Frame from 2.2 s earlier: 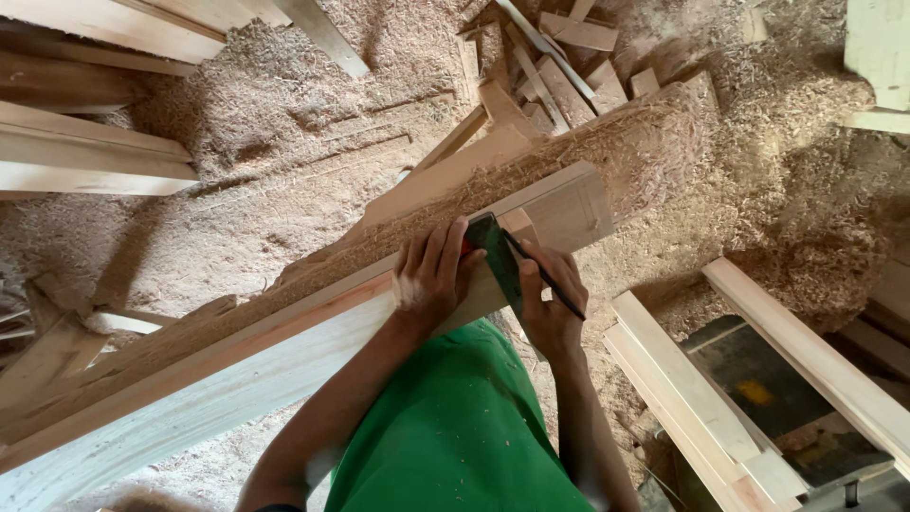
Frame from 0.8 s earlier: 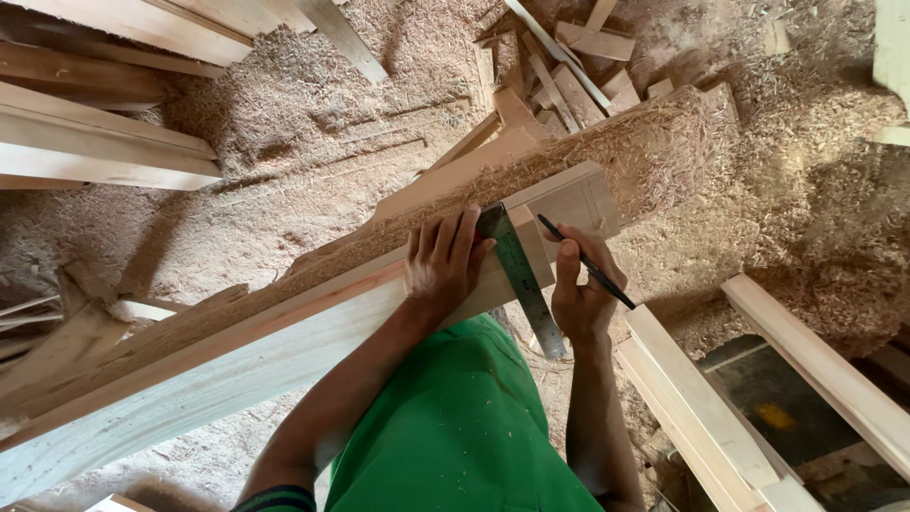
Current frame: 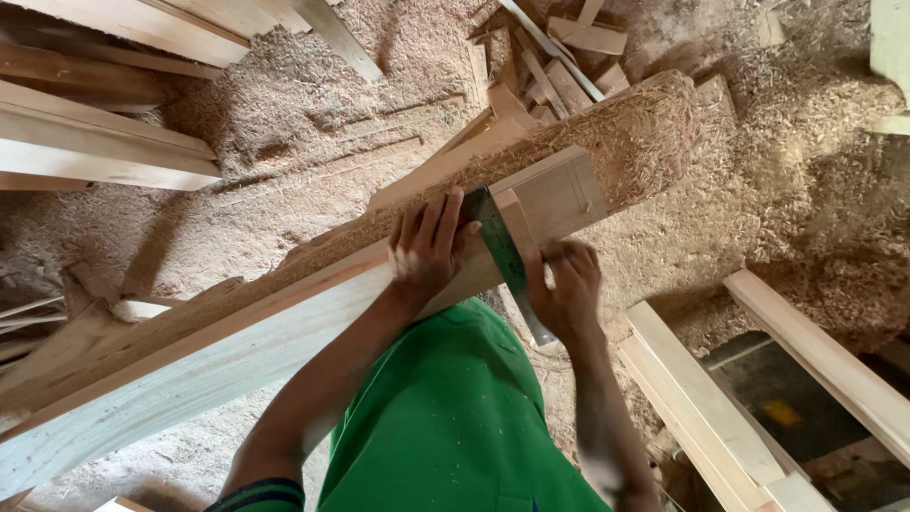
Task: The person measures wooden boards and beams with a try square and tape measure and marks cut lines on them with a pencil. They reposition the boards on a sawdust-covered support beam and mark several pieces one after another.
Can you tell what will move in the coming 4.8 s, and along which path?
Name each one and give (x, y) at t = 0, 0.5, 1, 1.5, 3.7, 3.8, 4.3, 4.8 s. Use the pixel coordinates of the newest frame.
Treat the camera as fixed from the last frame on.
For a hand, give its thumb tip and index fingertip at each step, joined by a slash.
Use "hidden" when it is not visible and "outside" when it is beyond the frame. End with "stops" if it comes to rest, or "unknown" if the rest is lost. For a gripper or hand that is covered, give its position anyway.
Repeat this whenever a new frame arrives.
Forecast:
try square with orange handle: (503, 253) (502, 253) (646, 203) (650, 166) hidden hidden hidden (619, 160)
black marking pen: (567, 248) (592, 254) (655, 261) (664, 226) hidden hidden hidden (232, 213)
long pale wooden board: (270, 338) (285, 352) (293, 379) (265, 349) (132, 378) (155, 361) outside (112, 480)
long pale wooden board: (284, 292) hidden hidden hidden (295, 271) stops
left hand: (477, 220)/(457, 189) (457, 236)/(457, 211) (524, 310)/(516, 282) (473, 355)/(450, 332) (34, 471)/(74, 467) outside/(46, 476) outside outside
right hand: (532, 249)/(534, 252) (564, 243)/(574, 225) (621, 248)/(634, 258) (642, 208)/(661, 200) (223, 135)/(218, 121) (216, 147)/(210, 135) (243, 161)/(224, 153) (184, 196)/(158, 185)

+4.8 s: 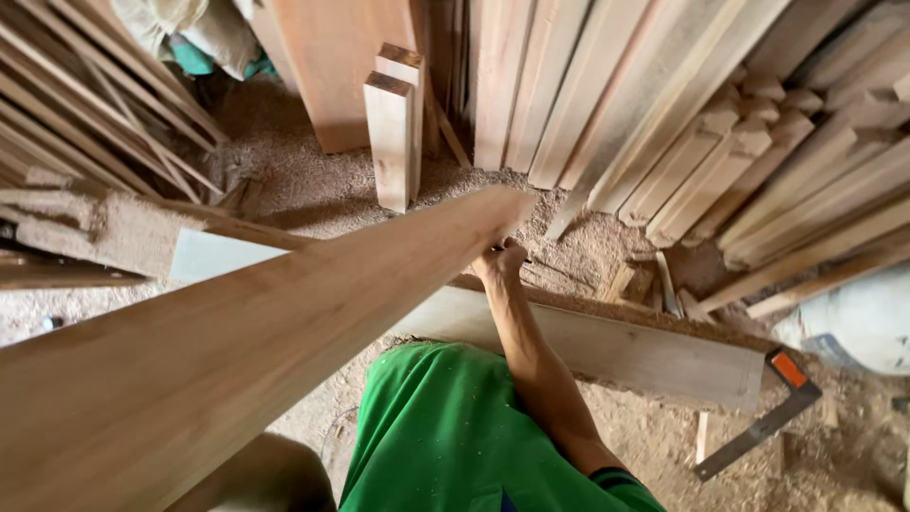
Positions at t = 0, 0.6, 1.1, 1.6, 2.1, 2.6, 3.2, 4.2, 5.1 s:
try square with orange handle: (768, 415) (768, 415) (768, 415) (768, 415) (774, 414) (787, 411) (768, 415) stops
black marking pen: (509, 252) (675, 347) (644, 406) (691, 420) (742, 436) (772, 443) (699, 431) hidden hidden
long pale wooden board: (284, 341) (414, 34) outside outside (478, 88) stops
long pale wooden board: (469, 316) (469, 316) (469, 316) (469, 316) (499, 321) (552, 332) (577, 351) (467, 318) (339, 243)
left hand: (258, 350)/(96, 336) (477, 46)/(353, 17) outside (536, 148)/(527, 118) (371, 282)/(320, 281) (401, 266)/(365, 268) (429, 301)/(402, 260) (269, 331)/(271, 305) (310, 222)/(326, 164)
right hand: (502, 223)/(487, 208) (678, 322)/(672, 311) (652, 389)/(643, 373) (648, 452)/(643, 435) (733, 416)/(728, 418) (794, 416)/(782, 406) (702, 420)/(689, 408) (701, 358)/(669, 333) (514, 222)/(473, 207)

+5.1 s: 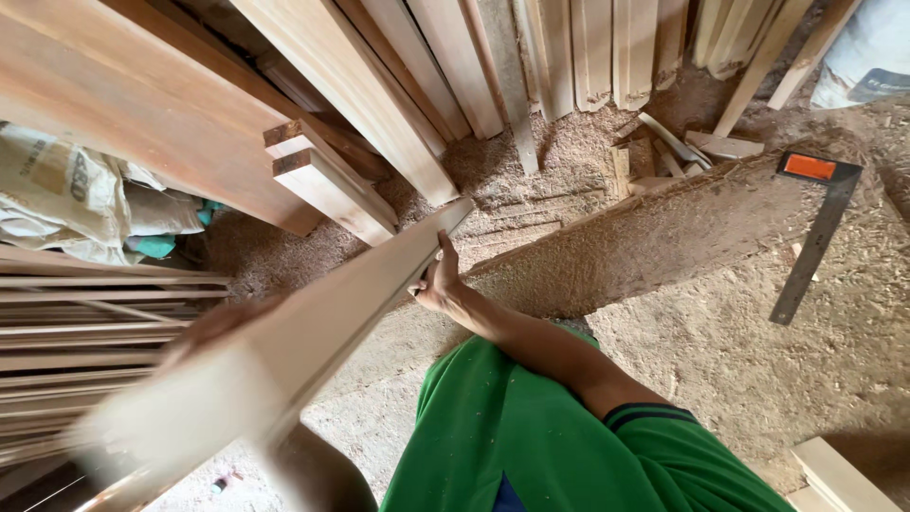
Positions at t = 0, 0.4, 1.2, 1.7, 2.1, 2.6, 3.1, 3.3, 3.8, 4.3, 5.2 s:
black marking pen: hidden hidden (626, 270) (552, 267) (512, 283) (510, 280) (514, 283) (513, 284) (513, 278) (502, 310) (607, 253)
long pale wooden board: (306, 348) (307, 132) (380, 104) stops
short wooden board with a knot: (334, 199) (334, 199) (334, 199) (334, 199) (334, 199) (330, 193) (336, 230) (358, 263) (402, 287) (467, 272) (522, 297)
left hand: (201, 411)/(177, 361) (272, 148)/(273, 129) (503, 267)/(497, 246) (480, 303)/(475, 295) (356, 255)/(352, 243) (299, 178)/(278, 145) (305, 227)/(289, 186) (335, 258)/(337, 241) (389, 323)/(382, 316) (511, 365)/(539, 351) (483, 325)/(461, 292)
right hand: (443, 221)/(401, 233) (459, 192)/(441, 210) (610, 251)/(603, 254) (547, 280)/(571, 278) (492, 292)/(515, 272) (493, 279)/(525, 275) (499, 287)/(529, 284) (499, 286)/(530, 286) (496, 284)/(520, 280) (483, 330)/(511, 299) (609, 287)/(599, 238)

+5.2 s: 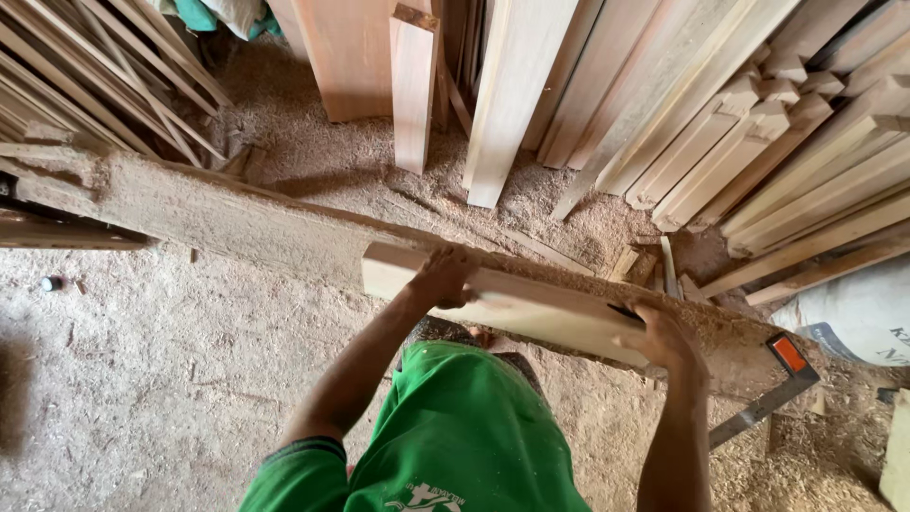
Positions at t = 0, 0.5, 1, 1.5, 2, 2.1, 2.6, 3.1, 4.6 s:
black marking pen: (626, 314) (553, 301) (511, 291) (513, 294) (511, 296) (510, 297) (515, 296) (587, 290) hidden
short wooden board with a knot: (512, 306) (508, 296) (496, 305) (494, 306) (497, 308) (498, 309) (500, 306) (552, 311) (489, 291)
short wooden board with pink grain: (412, 88) (412, 88) (412, 88) (411, 94) (386, 155) (385, 171) (360, 188) (397, 259) (463, 373)
left hand: (482, 303)/(478, 264) (446, 321)/(474, 247) (422, 151)/(415, 134) (425, 40)/outside (398, 129)/(409, 99) (388, 158)/(407, 137) (302, 170)/(298, 127) (216, 292)/(223, 259) (330, 261)/(333, 274)
right hand: (610, 341)/(626, 299) (529, 337)/(565, 276) (488, 310)/(535, 277) (494, 313)/(526, 277) (491, 316)/(524, 281) (491, 319)/(523, 283) (498, 301)/(528, 289) (607, 280)/(581, 284) (651, 406)/(646, 410)

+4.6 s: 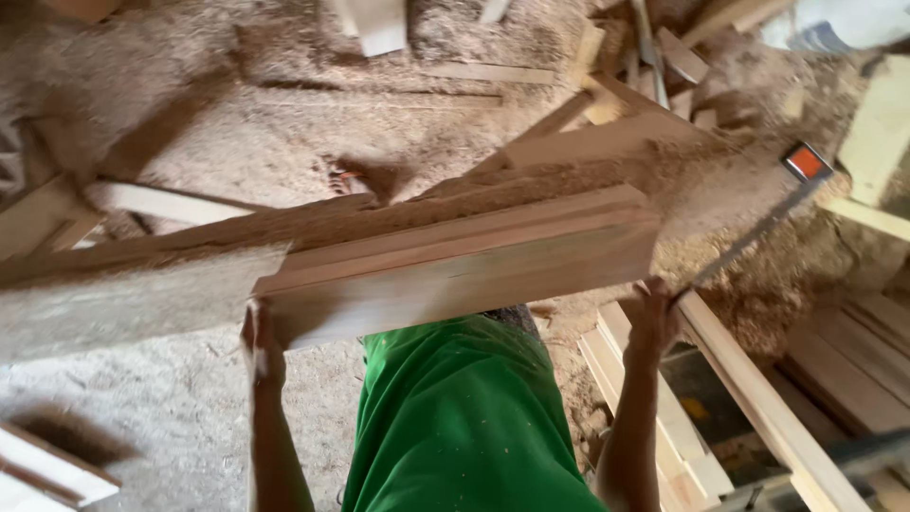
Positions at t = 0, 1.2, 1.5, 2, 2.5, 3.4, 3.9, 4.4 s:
try square with orange handle: (761, 220) (761, 220) (761, 220) (761, 220) (761, 220) (761, 220) (761, 220) (791, 219)
black marking pen: hidden (648, 271) (624, 252) (641, 247) (646, 235) (641, 266) (639, 269) hidden
short wooden board with a knot: (455, 235) hidden hidden hidden (483, 273) hidden hidden hidden
short wooden board with pink grain: (458, 282) (521, 288) (511, 286) (510, 312) (492, 313) (507, 341) (525, 334) (530, 346)
left hand: (256, 305)/(269, 292) (250, 312)/(250, 282) (287, 319)/(285, 295) (287, 320)/(281, 287) (338, 317)/(271, 306) (334, 321)/(289, 314) (334, 319)/(273, 324) (415, 334)/(414, 335)
right hand: (663, 287)/(655, 278) (629, 280)/(655, 251) (608, 262)/(629, 237) (612, 246)/(624, 240) (608, 235)/(628, 240) (632, 257)/(632, 249) (633, 261)/(637, 248) (734, 255)/(739, 257)

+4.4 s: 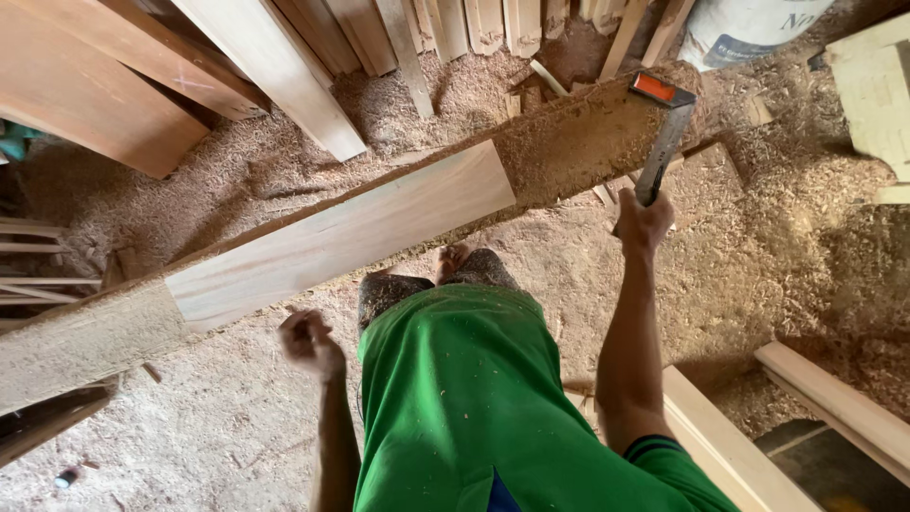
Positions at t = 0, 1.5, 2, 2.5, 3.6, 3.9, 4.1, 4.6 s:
try square with orange handle: (664, 138) (404, 230) (405, 233) (403, 233) (403, 232) (405, 232) (409, 231) (594, 201)
black marking pen: hidden (536, 186) (548, 156) (516, 158) (512, 167) (522, 157) (572, 163) (584, 254)
left hand: (309, 312)/(305, 310) (364, 246)/(347, 251) (366, 245)/(347, 249) (367, 244)/(349, 249) (367, 243)/(349, 248) (364, 242)/(351, 252) (345, 240)/(359, 244) (400, 276)/(382, 220)
right hand: (622, 187)/(631, 188) (506, 191)/(507, 181) (539, 149)/(523, 175) (480, 178)/(483, 190) (481, 179)/(479, 184) (489, 169)/(486, 184) (538, 166)/(521, 165) (577, 228)/(550, 229)

